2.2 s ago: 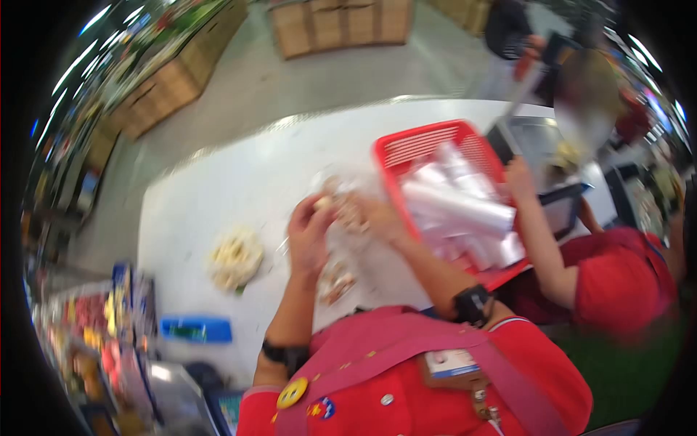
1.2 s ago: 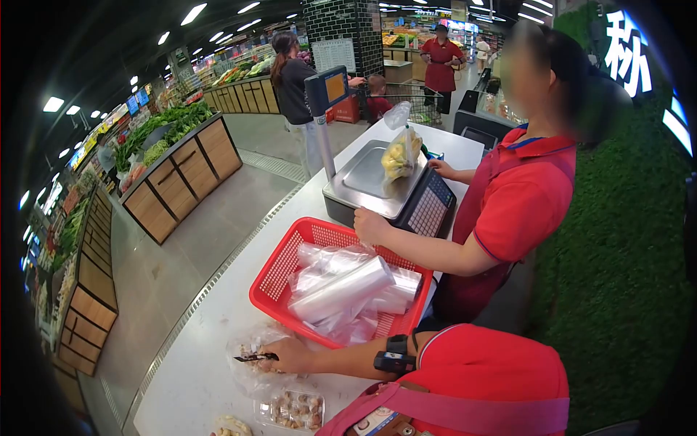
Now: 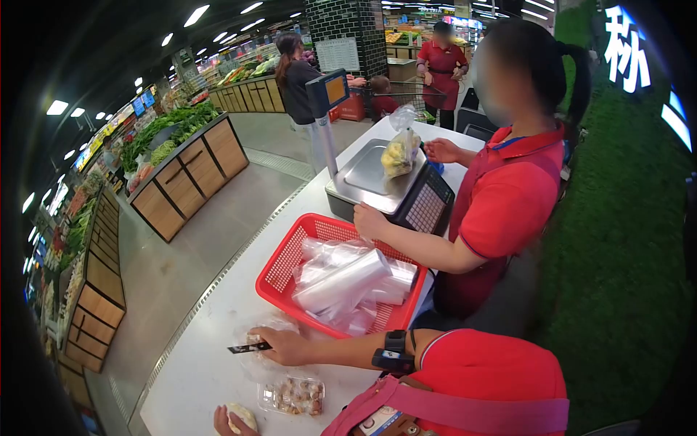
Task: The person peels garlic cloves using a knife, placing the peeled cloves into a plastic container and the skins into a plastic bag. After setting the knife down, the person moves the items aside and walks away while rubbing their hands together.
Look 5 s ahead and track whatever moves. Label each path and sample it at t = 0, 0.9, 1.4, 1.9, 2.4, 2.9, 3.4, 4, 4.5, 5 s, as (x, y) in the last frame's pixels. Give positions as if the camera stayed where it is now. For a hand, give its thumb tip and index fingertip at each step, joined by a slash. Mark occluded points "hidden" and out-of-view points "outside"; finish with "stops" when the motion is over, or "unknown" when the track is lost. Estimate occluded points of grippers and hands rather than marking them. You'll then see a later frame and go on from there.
small black-handled knife: (251, 348) (388, 398) (436, 399) (343, 375) (276, 354) (283, 364) (312, 367) (393, 363) (520, 336) (534, 329)
left hand: (230, 414)/(223, 408) (377, 405)/(375, 404) (435, 409)/(432, 409) (332, 382)/(324, 382) (247, 346)/(249, 341) (268, 365)/(268, 360) (263, 361)/(264, 350) (403, 371)/(397, 366) (525, 346)/(522, 347) (536, 335)/(533, 340)
right hand: (265, 354)/(253, 331) (400, 391)/(399, 391) (447, 392)/(447, 392) (357, 374)/(356, 370) (297, 351)/(297, 348) (299, 362)/(299, 357) (334, 361)/(336, 358) (408, 365)/(393, 352) (529, 343)/(519, 327) (548, 334)/(530, 322)

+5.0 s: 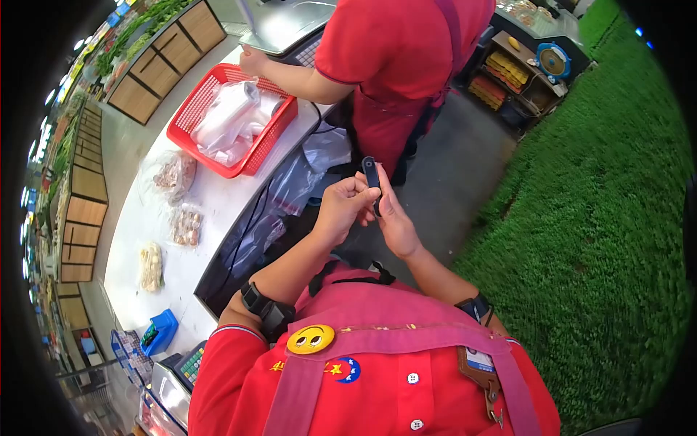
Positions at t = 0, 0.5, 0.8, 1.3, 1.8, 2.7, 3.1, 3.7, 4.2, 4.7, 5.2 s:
small black-handled knife: (372, 180) (425, 232) hidden hidden hidden hidden hidden hidden hidden outside outside
left hand: (376, 190)/(371, 196) (354, 216)/(355, 199) (404, 210)/(404, 203) (465, 154)/(465, 156) (477, 113)/(475, 116) (512, 84)/(509, 85) (502, 65)/(500, 68) (508, 22)/(505, 23) outside outside outside
right hand: (389, 192)/(375, 171) (433, 234)/(430, 244) (485, 309)/(476, 311) (513, 229)/(505, 220) (530, 131)/(531, 135) (545, 107)/(542, 112) (533, 93)/(532, 100) (540, 57)/(539, 62) outside outside outside

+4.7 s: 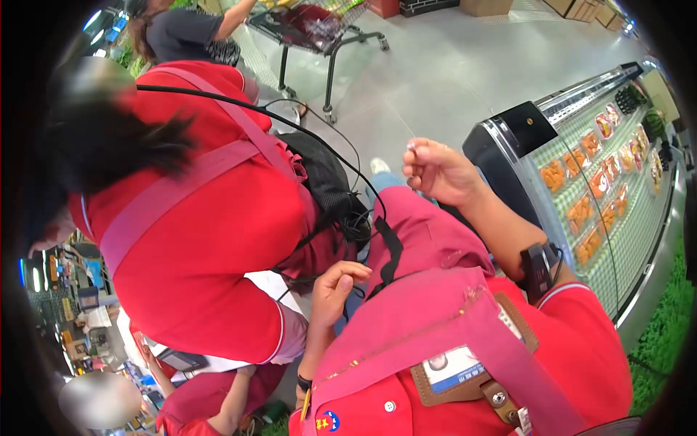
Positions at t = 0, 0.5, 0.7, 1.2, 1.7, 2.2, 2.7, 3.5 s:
small black-handled knife: (411, 143) (335, 30) (351, 2) outside outside outside hidden hidden
left hand: (350, 277)/(364, 275) (361, 166)/(361, 162) (352, 66)/(355, 65) unknown
right hand: (425, 153)/(411, 146) (337, 32)/(344, 41) outside/(366, 6) outside outside outside/(522, 0) outside (587, 10)/(586, 12)

